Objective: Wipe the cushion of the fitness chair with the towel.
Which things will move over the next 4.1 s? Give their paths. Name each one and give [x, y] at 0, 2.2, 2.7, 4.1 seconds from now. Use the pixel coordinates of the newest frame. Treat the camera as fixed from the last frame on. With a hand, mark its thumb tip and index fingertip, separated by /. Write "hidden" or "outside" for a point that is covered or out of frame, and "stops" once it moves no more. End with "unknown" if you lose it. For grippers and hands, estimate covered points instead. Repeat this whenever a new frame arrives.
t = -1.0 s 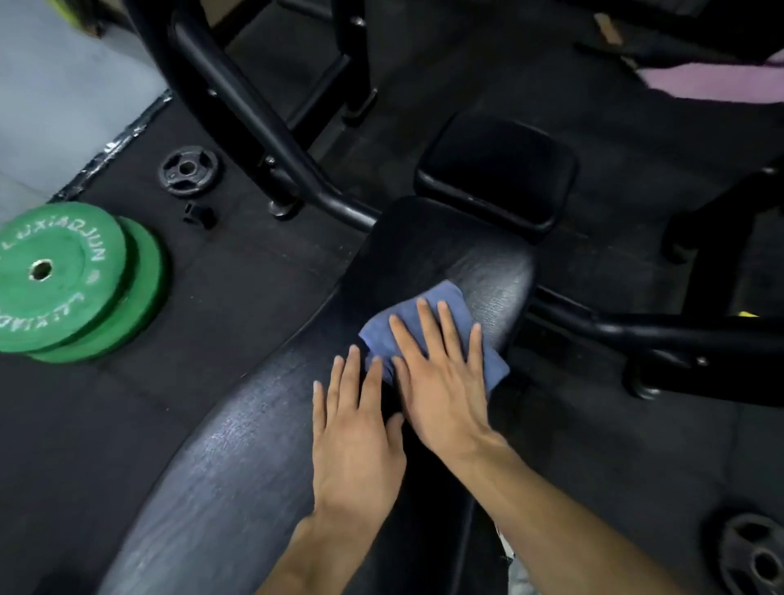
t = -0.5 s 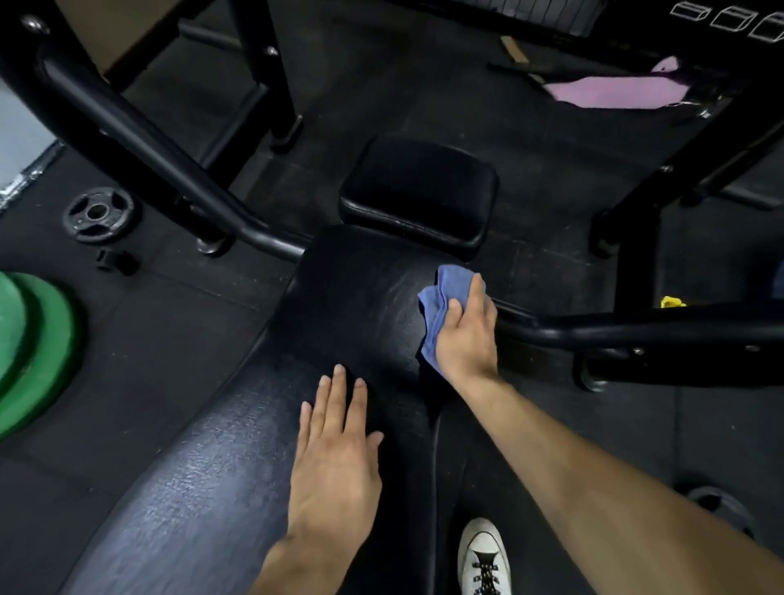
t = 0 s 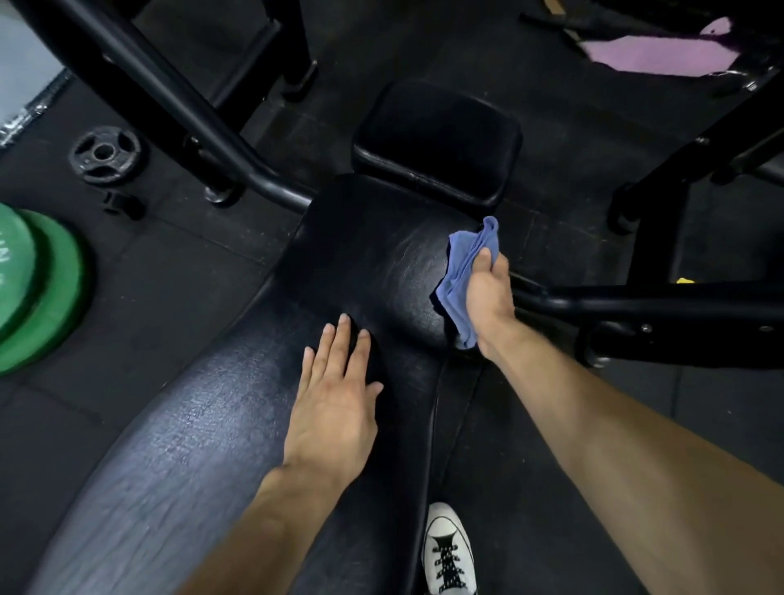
blue towel: [466, 280] hidden outside [275, 385]
left hand: [372, 374]/[358, 325] outside/[300, 543] outside/[296, 545] [244, 489]/[204, 427]

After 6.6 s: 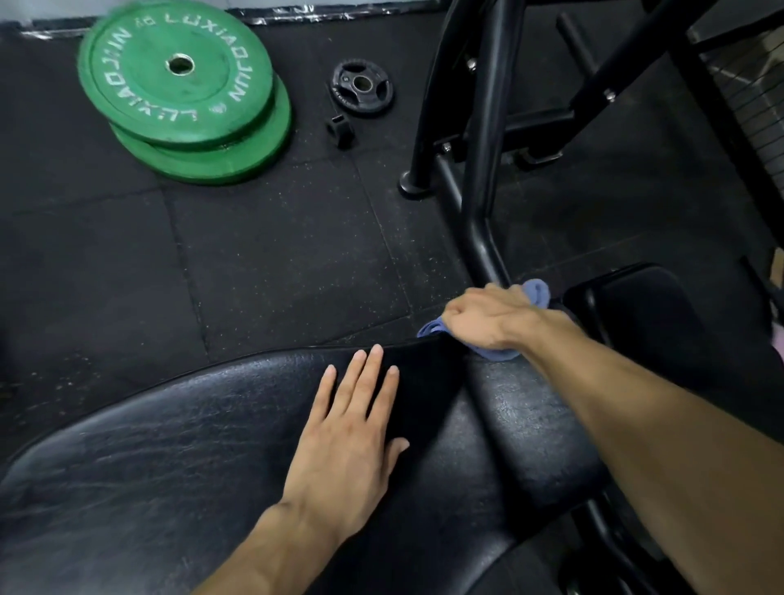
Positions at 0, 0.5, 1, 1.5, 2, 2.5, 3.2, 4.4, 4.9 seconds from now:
blue towel: [490, 329] [403, 358] [357, 368] [256, 376] [98, 409] outside [78, 464] [148, 508] [209, 542]
left hand: [398, 436]/[385, 371] [335, 489]/[330, 417] [261, 554]/[251, 464] [241, 565]/[229, 480] [227, 557]/[220, 479] outside outside outside [0, 555]/outside
right hand: [455, 312]/[459, 338] [390, 341]/[383, 359] [342, 349]/[354, 374] [226, 351]/[228, 345] [49, 425]/[70, 410] outside [16, 502]/[56, 425] [89, 537]/[128, 467] [156, 563]/[196, 495]

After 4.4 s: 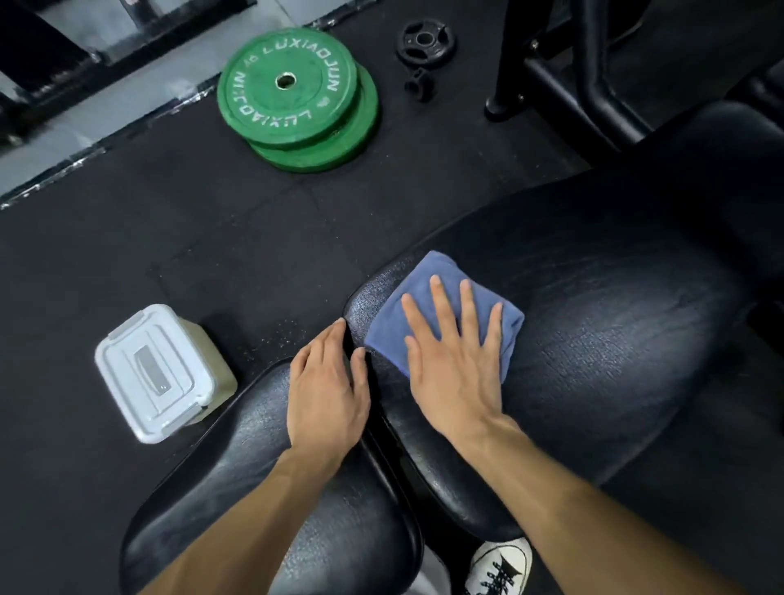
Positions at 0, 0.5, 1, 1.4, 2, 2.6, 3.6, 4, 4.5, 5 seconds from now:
blue towel: [443, 318] [494, 334] [523, 305] [442, 399] [534, 415] [615, 386] [472, 491] [439, 424] [414, 387] [329, 534]
left hand: [356, 349]/[339, 326] [371, 351]/[342, 326] [369, 354]/[340, 323] [372, 354]/[341, 323] [377, 361]/[342, 322] [424, 412]/[436, 373] [373, 457]/[377, 407] [339, 520]/[329, 456] [333, 524]/[325, 455] [263, 562]/[239, 494]
right hand: [415, 339]/[416, 299] [464, 350]/[469, 309] [488, 308]/[507, 273] [401, 418]/[411, 371] [497, 425]/[516, 382] [593, 385]/[612, 350] [458, 554]/[472, 488] [407, 446]/[415, 394] [402, 425]/[394, 375] [317, 564]/[325, 497]

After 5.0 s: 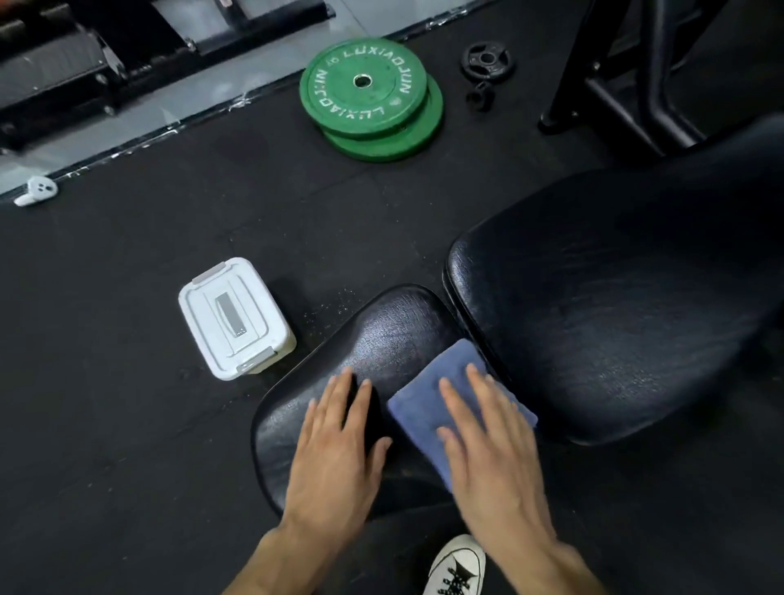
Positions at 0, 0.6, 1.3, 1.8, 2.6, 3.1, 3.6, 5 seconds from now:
blue towel: [456, 411] [404, 314] [450, 441] [412, 402] [378, 464] [341, 392] [298, 420] [424, 313]
left hand: [384, 443]/[365, 384] [380, 459]/[356, 396] [370, 443]/[351, 384] [343, 463]/[320, 400] [293, 459]/[289, 407] [269, 450]/[261, 405] [232, 442]/[245, 438] [258, 422]/[257, 399]
right hand: [448, 431]/[450, 385] [384, 307]/[391, 280] [425, 474]/[439, 421] [386, 419]/[393, 374] [351, 502]/[352, 448] [304, 401]/[313, 367] [258, 454]/[260, 413] [400, 293]/[405, 277]

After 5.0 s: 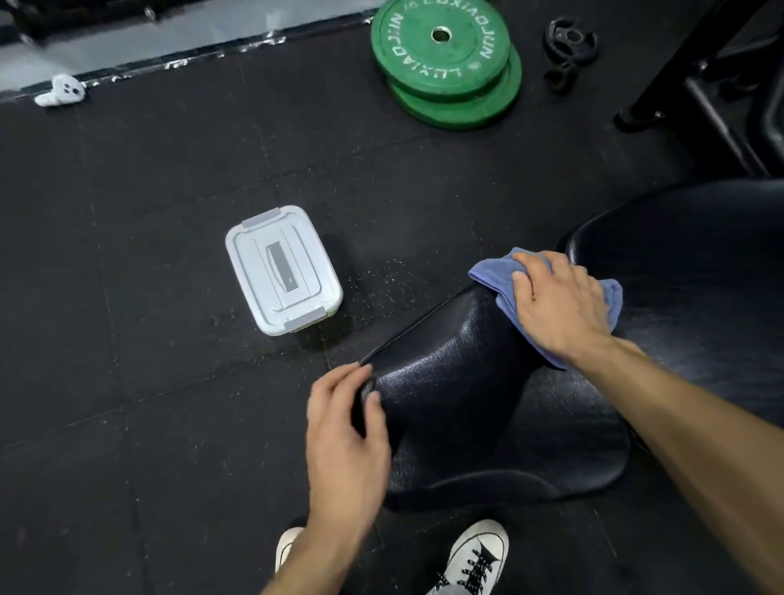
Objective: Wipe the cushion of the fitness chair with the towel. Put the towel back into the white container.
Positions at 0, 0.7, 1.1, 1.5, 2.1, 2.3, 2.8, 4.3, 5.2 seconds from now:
blue towel: [543, 301] [411, 317] [403, 333] [373, 364] [418, 477] [496, 478] [663, 445] [360, 536] [125, 207]
left hand: [371, 393]/[369, 367] [454, 430]/[426, 367] [437, 436]/[416, 385] [306, 422]/[345, 427] [323, 434]/[353, 439] [335, 437]/[364, 437] [385, 408]/[329, 395] [306, 425]/[309, 419] [154, 200]/[129, 190]
right hand: [523, 275]/[521, 258] [347, 358]/[363, 365] [373, 326]/[393, 327] [330, 374]/[346, 377] [443, 544]/[385, 502] [538, 539]/[466, 493] [662, 481]/[676, 429] [382, 524]/[375, 509] [229, 272]/[235, 270]

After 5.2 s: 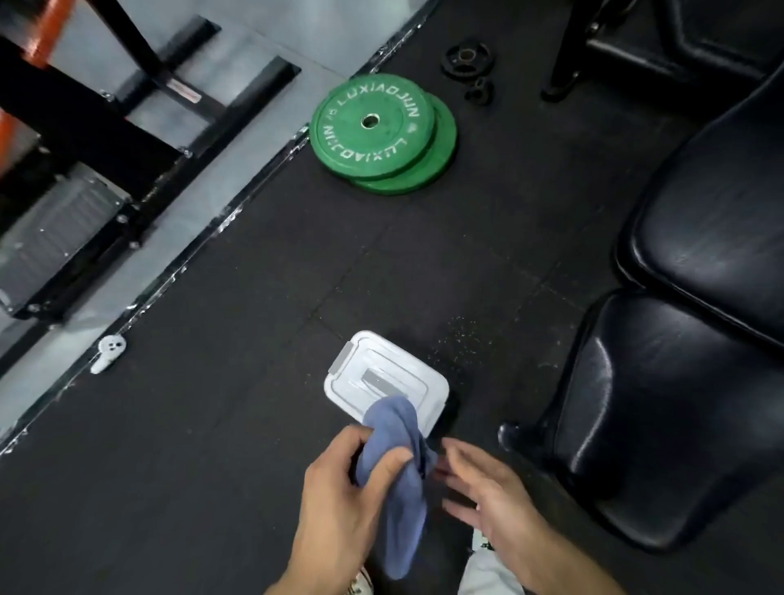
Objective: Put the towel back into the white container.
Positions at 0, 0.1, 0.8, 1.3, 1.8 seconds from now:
blue towel: [398, 472] [363, 441] [344, 371] [371, 368] [361, 398]
left hand: [404, 451]/[395, 458] [394, 448]/[377, 451] [322, 401]/[334, 392] [354, 354]/[359, 352] [358, 376]/[359, 374]
right hand: [443, 452]/[434, 444] [425, 459]/[430, 428] [332, 419]/[357, 348] [381, 378]/[389, 373] [383, 399]/[389, 394]

